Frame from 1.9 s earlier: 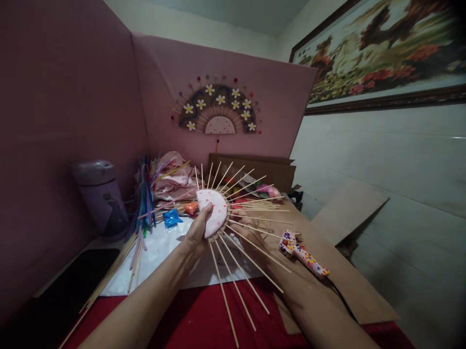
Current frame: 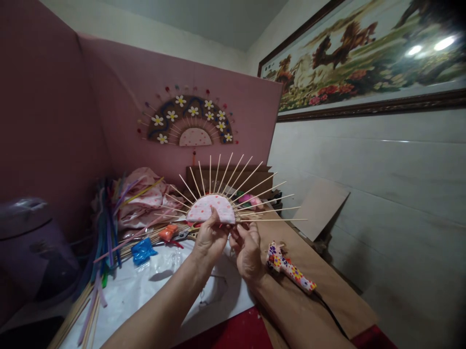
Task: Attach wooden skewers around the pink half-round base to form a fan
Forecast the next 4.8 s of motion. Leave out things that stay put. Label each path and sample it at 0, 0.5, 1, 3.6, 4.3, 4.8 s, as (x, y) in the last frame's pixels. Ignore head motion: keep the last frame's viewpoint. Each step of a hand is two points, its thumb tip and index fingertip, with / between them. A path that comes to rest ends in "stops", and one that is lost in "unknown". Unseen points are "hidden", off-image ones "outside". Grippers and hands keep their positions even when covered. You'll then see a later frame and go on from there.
left hand: (217, 206)/(220, 204) (217, 207)/(220, 203) (217, 207)/(220, 202) (220, 207)/(222, 207) (220, 209)/(223, 213) (223, 211)/(224, 212)

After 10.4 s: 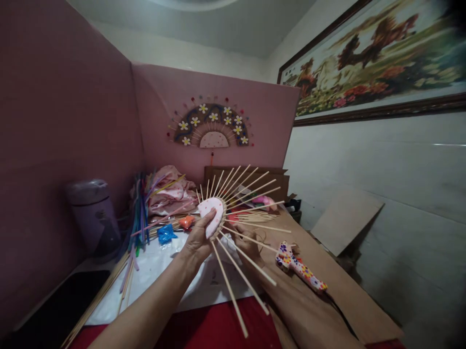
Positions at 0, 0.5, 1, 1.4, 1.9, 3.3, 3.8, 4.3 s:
pink half-round fan base with wooden skewers: (215, 215) (209, 218) (215, 221) (216, 223) (201, 215) (205, 216) (209, 218) (210, 220)
left hand: (217, 213)/(221, 211) (211, 218)/(214, 216) (218, 222)/(223, 222) (218, 225)/(223, 222) (207, 221)/(207, 216) (208, 219)/(213, 217) (213, 220)/(218, 217) (215, 221)/(219, 219)

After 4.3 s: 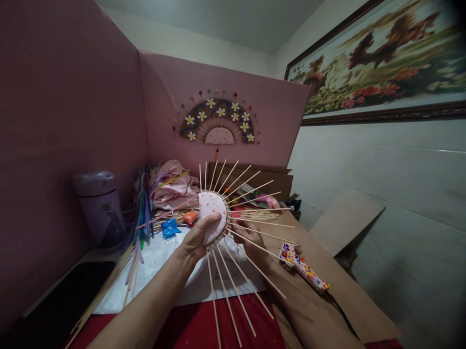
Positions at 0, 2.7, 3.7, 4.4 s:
pink half-round fan base with wooden skewers: (216, 216) (207, 222) stops
thin twine string: (237, 231) hidden (257, 217) (255, 217)
left hand: (220, 217)/(225, 216) (211, 218)/(212, 213) (210, 222)/(212, 219) (209, 221)/(210, 216)

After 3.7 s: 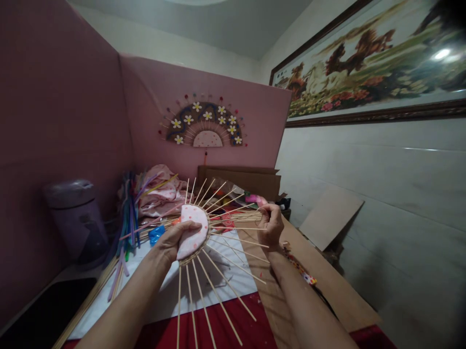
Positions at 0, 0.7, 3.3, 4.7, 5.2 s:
pink half-round fan base with wooden skewers: (195, 231) (193, 228) (199, 238) (217, 254) (215, 241)
left hand: (200, 227)/(202, 224) (198, 226)/(199, 221) (205, 228)/(206, 227) (218, 227)/(222, 231) (208, 211)/(213, 215)

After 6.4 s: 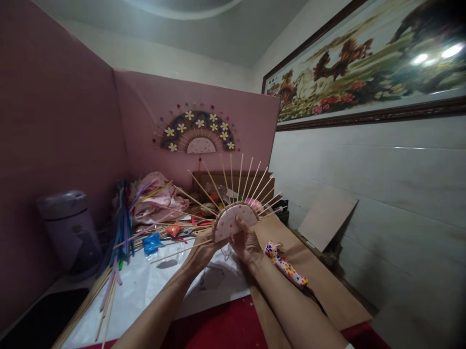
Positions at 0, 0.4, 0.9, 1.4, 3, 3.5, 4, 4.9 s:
pink half-round fan base with wooden skewers: (235, 220) (237, 220) (237, 221) (233, 223) (244, 218) (241, 218) (246, 217) (254, 214)
thin twine string: (226, 252) (220, 248) (218, 247) (216, 246) (220, 249) (220, 249) (204, 248) (190, 243)
left hand: (230, 241)/(230, 237) (217, 231)/(217, 230) (220, 238)/(221, 239) (222, 232)/(224, 225) (227, 240)/(228, 240) (227, 241)/(228, 242) (212, 226)/(210, 230) (197, 221)/(190, 230)
right hand: (236, 217)/(235, 213) (239, 216)/(237, 211) (238, 216)/(232, 214) (234, 219)/(227, 218) (247, 212)/(240, 209) (243, 212)/(236, 210) (249, 208)/(241, 205) (254, 209)/(251, 207)

